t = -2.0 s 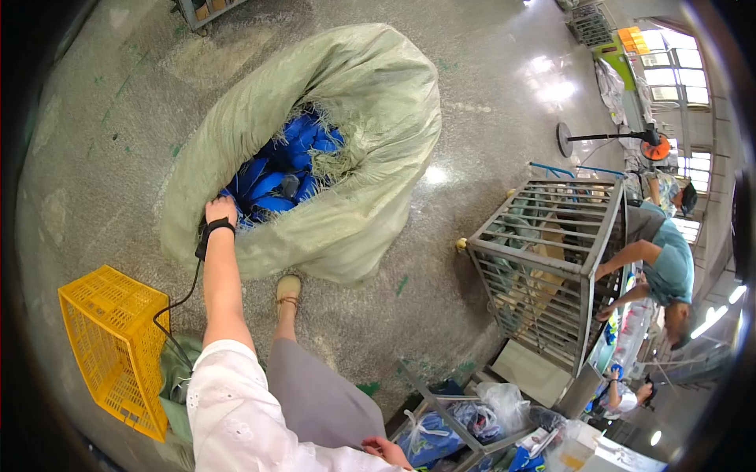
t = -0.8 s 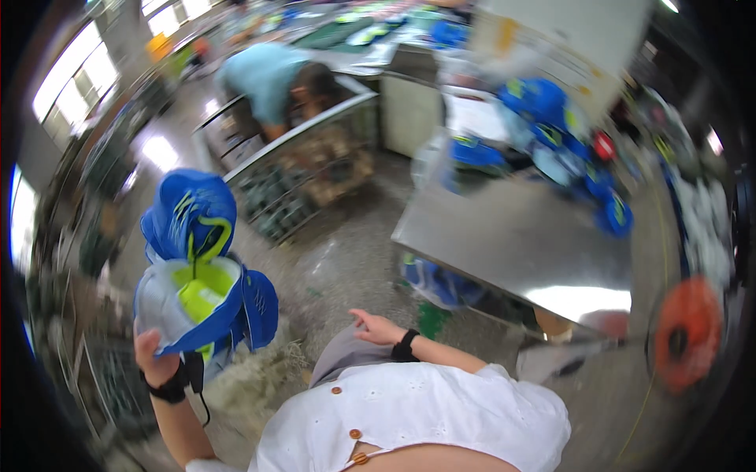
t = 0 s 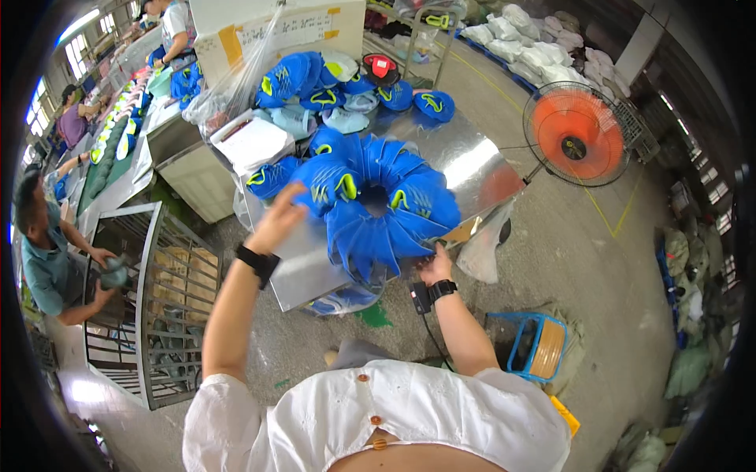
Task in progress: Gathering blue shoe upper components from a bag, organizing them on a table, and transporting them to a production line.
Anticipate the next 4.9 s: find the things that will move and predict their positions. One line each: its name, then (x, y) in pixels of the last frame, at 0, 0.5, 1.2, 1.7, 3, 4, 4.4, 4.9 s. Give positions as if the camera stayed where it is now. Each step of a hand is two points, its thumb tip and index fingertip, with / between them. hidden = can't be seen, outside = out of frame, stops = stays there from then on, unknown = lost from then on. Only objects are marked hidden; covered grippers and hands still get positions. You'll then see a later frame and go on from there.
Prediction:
stack of blue shoe uppers: (348, 206) (340, 200) (365, 211) (383, 167) (357, 204) (351, 165) (343, 174) (367, 168)
stack of blue shoe uppers: (413, 195) (409, 191) (403, 166) (436, 171) (415, 165) (421, 150) (429, 170) (430, 185)
left hand: (304, 210)/(304, 189) (332, 257)/(311, 232) (401, 229)/(399, 243) (433, 202)/(418, 181) (367, 228)/(342, 232) (361, 206)/(352, 187) (343, 229)/(330, 209) (378, 161)/(378, 136)
right hand: (444, 241)/(427, 239) (425, 239)/(448, 232) (426, 235)/(414, 206) (426, 185)/(408, 175) (422, 228)/(414, 223) (416, 176)/(404, 167) (441, 183)/(431, 185) (426, 166)/(411, 154)

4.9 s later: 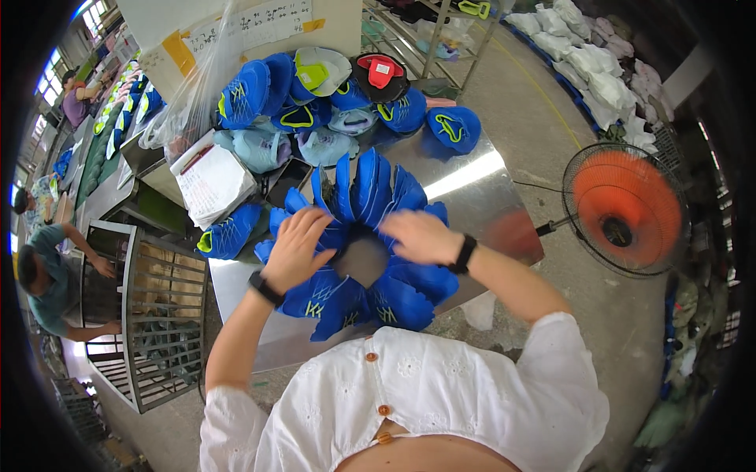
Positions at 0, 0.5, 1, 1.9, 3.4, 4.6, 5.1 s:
stack of blue shoe uppers: (310, 269) (312, 260) (309, 264) (304, 269) (322, 260) (301, 257) (300, 250)
left hand: (329, 253)/(330, 219) (312, 207)/(302, 179) (311, 214)/(306, 188) (289, 200)/(287, 175) (321, 221)/(333, 188) (314, 218)/(312, 215) (353, 227)/(356, 207)
right hand: (403, 248)/(385, 229) (320, 189)/(317, 181) (316, 166)/(317, 162) (464, 367)/(462, 372) (510, 245)/(512, 234) (400, 219)/(405, 205) (392, 219)/(388, 220)

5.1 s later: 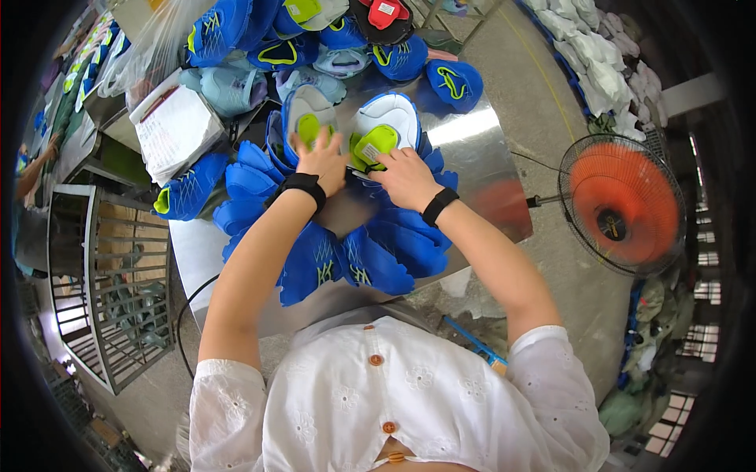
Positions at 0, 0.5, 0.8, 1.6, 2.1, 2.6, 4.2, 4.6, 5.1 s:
stack of blue shoe uppers: (278, 212) (283, 223) (279, 225) (294, 244) (294, 244) (294, 244) (226, 250) (198, 261) (219, 242)
stack of blue shoe uppers: (402, 224) (403, 246) (398, 251) (401, 232) (393, 239) (410, 207) (421, 194) (433, 183) (437, 191)
black tie cord: (352, 171) (373, 195) (369, 201) (389, 228) (346, 169) (431, 115) hidden hidden hidden
left hand: (338, 180)/(343, 158) (371, 198)/(359, 201) (354, 206)/(351, 214) (371, 212)/(363, 204) (312, 161)/(320, 156) (277, 93)/(283, 88) (315, 304)/(292, 272) (273, 299)/(257, 269) (262, 294)/(240, 270)
right hand: (385, 175)/(380, 177) (384, 205)/(383, 182) (386, 221)/(384, 194) (324, 306)/(328, 296) (387, 165)/(387, 174) (450, 122)/(434, 131) (352, 287)/(352, 241) (376, 283)/(377, 272) (355, 268)/(345, 247)

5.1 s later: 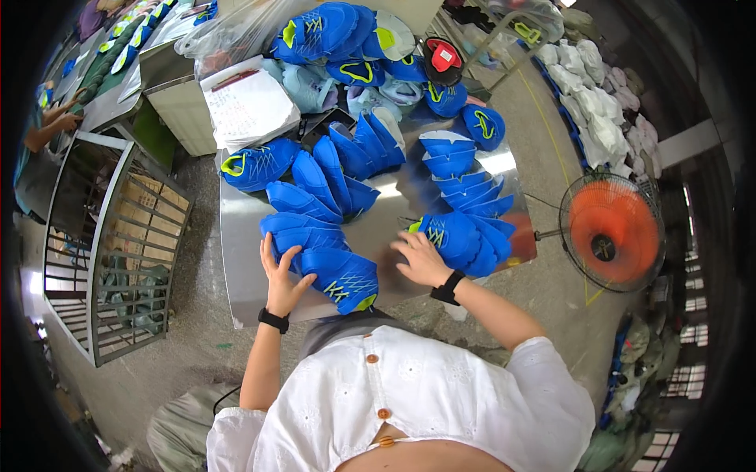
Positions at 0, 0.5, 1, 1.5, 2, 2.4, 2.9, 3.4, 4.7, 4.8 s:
stack of blue shoe uppers: (317, 206) (319, 210) (307, 222) (159, 327) (78, 297) (75, 154) (99, 46) (112, 20) (168, 45) (168, 45)
left hand: (315, 278)/(300, 249) (315, 279)/(296, 265) (308, 275)/(296, 259) (196, 361)/(180, 338) (119, 349)/(101, 324) (92, 217)/(68, 181) (104, 105)/(86, 83) (119, 66)/(98, 71) (159, 86)/(161, 86) (157, 83)/(162, 86)
right hand: (402, 265)/(395, 245) (346, 169)/(346, 152) (333, 181)/(351, 176) (271, 264)/(273, 254) (158, 278)/(169, 252) (146, 153)/(150, 147) (161, 65)/(160, 63) (130, 18)/(137, 6) (170, 53)/(175, 47) (171, 54)/(177, 47)

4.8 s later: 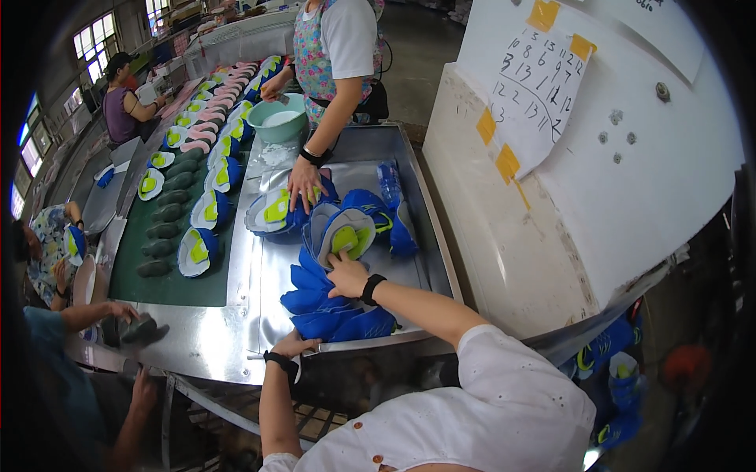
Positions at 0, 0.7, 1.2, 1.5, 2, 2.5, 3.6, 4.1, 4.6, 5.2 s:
stack of blue shoe uppers: (328, 289) (325, 292) (321, 298) (349, 295) (378, 266) (381, 264) (382, 276) stops
stack of blue shoe uppers: (622, 401) (622, 401) (622, 401) (622, 401) (622, 401) (622, 401) (628, 398) (617, 393) (609, 395) (605, 397)
black tie cord: hidden hidden hidden hidden hidden hidden hidden hidden (592, 422) (584, 435)
left hand: (322, 341)/(311, 325) (335, 293)/(329, 265) (306, 348)/(276, 324) (322, 337)/(293, 305) (364, 302)/(335, 265) (361, 303)/(352, 270) (579, 349)/(601, 336) (597, 409)/(608, 403) (590, 392)/(601, 376) (622, 362)/(630, 355)
right hand: (332, 297)/(333, 281) (337, 300)/(331, 286) (330, 312)/(330, 292) (370, 300)/(371, 284) (389, 250)/(385, 246) (389, 252)/(392, 237) (599, 447)/(607, 444) (554, 465)/(566, 462) (577, 430)/(591, 422) (568, 441)/(570, 440)

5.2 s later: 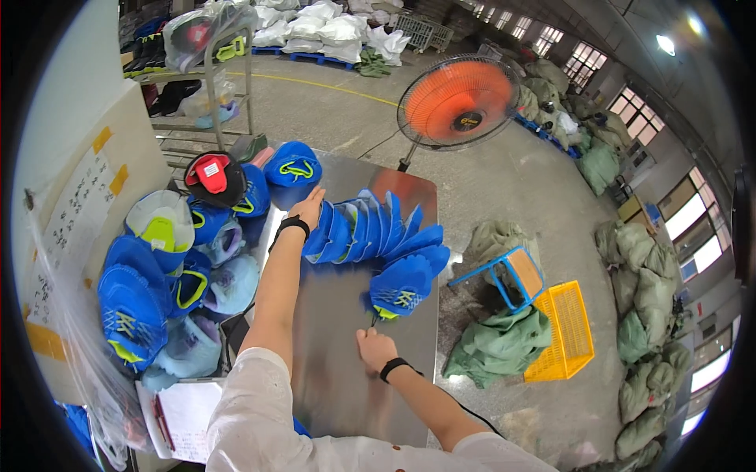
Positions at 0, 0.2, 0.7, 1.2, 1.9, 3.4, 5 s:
stack of blue shoe uppers: (380, 236) (377, 239) (383, 245) (358, 341) outside hidden hidden
left hand: (314, 211)/(320, 190) (312, 210)/(311, 212) (321, 277)/(319, 276) (425, 400)/(422, 395) outside outside unknown
right hand: (364, 342)/(366, 338) (361, 344)/(364, 340) (364, 332)/(365, 329) (421, 399)/(416, 400) outside unknown

